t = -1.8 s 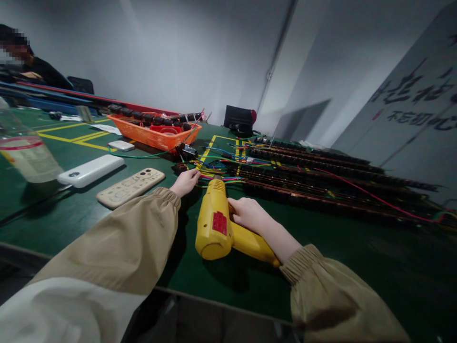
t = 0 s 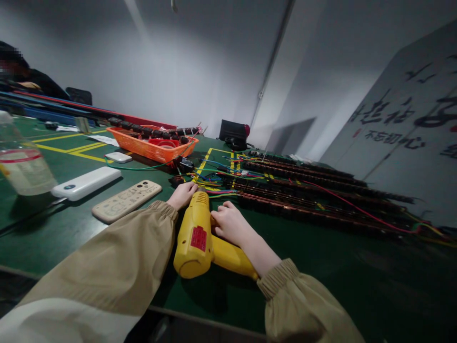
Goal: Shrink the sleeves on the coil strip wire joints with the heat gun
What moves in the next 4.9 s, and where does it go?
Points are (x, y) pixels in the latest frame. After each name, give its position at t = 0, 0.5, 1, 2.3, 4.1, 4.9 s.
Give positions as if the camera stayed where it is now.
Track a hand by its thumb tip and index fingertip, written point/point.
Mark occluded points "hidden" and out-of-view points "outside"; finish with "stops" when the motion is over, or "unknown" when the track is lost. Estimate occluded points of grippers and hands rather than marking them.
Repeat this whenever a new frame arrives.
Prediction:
yellow heat gun: (200, 239) (223, 236) (234, 238) (207, 239) (202, 241) (230, 240)
right hand: (209, 229)/(214, 221) (230, 228)/(233, 222) (237, 228)/(241, 222) (215, 228)/(219, 222) (213, 231)/(215, 223) (235, 229)/(238, 223)

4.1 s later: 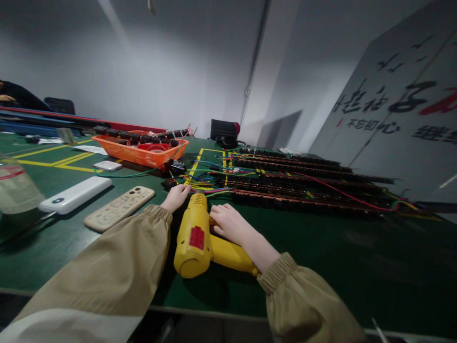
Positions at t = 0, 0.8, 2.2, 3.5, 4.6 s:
yellow heat gun: (199, 239) (226, 235) (229, 233) (196, 246) (224, 235)
right hand: (209, 228)/(211, 221) (230, 224)/(233, 219) (232, 224)/(235, 219) (207, 229)/(210, 223) (232, 224)/(234, 219)

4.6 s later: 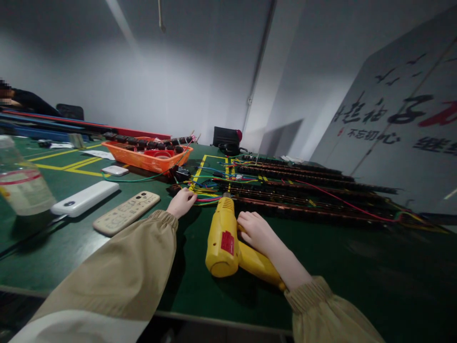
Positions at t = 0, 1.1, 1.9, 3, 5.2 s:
yellow heat gun: (228, 242) (229, 241) (227, 242) (192, 243) (196, 242)
left hand: (197, 194)/(194, 203) (199, 203)/(192, 206) (198, 191)/(191, 195) (193, 186)/(186, 198) unknown
right hand: (235, 231)/(237, 226) (235, 232)/(238, 227) (234, 232)/(237, 227) (204, 231)/(206, 224) (207, 232)/(210, 225)

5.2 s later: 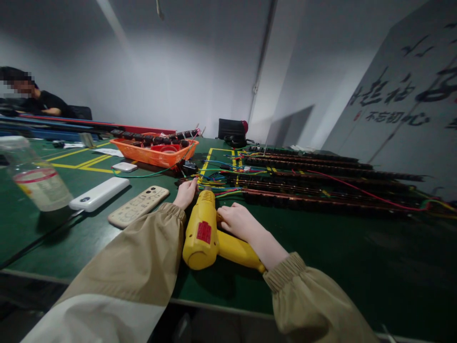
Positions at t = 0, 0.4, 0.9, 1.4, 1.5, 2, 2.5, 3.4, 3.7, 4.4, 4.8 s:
yellow heat gun: (206, 234) (232, 228) (228, 231) (201, 237) (202, 235) (209, 232) (238, 228) (204, 235) (204, 233) (208, 233) (227, 230)
right hand: (216, 225)/(219, 218) (237, 223)/(240, 217) (235, 224)/(238, 219) (210, 225)/(214, 218) (211, 225)/(214, 218) (218, 225)/(221, 219) (245, 222)/(247, 217) (212, 223)/(216, 217) (213, 223)/(217, 216) (216, 223)/(221, 217) (234, 222)/(237, 217)

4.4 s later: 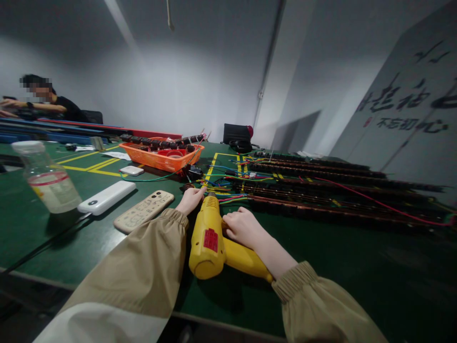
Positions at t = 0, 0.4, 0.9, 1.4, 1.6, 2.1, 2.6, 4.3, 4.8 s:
yellow heat gun: (213, 241) (232, 238) (239, 242) (204, 243) (203, 241) (210, 239) (243, 239) hidden hidden
left hand: (207, 187)/(202, 201) (206, 187)/(203, 201) (200, 185)/(199, 185) (204, 187)/(199, 191) stops
right hand: (221, 231)/(226, 225) (240, 231)/(243, 225) (246, 233)/(249, 227) (215, 232)/(219, 224) (216, 231)/(219, 223) (221, 232)/(224, 224) (251, 233)/(254, 227) unknown

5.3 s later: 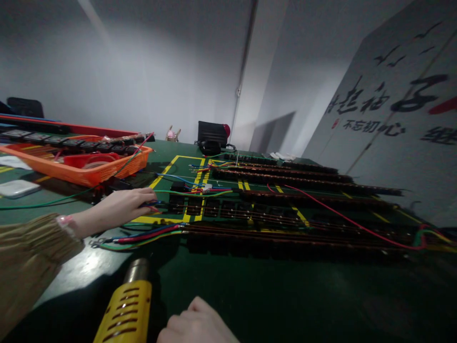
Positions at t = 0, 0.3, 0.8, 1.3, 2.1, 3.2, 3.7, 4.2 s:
black coil strip with red, blue and green wires: (296, 244) (296, 244) (296, 244) (296, 244) (296, 244) (270, 233) (249, 233) hidden
black coil strip with yellow, blue and green wires: (282, 218) (277, 219) (281, 228) (291, 231) (281, 219) (282, 153) (268, 173) (291, 224)
left hand: (158, 210)/(158, 208) (151, 202)/(140, 202) (131, 220)/(120, 219) (73, 289)/(101, 260) (51, 226)/(106, 227) (183, 204)/(183, 208) (170, 190)/(169, 197) (115, 202)/(115, 199)

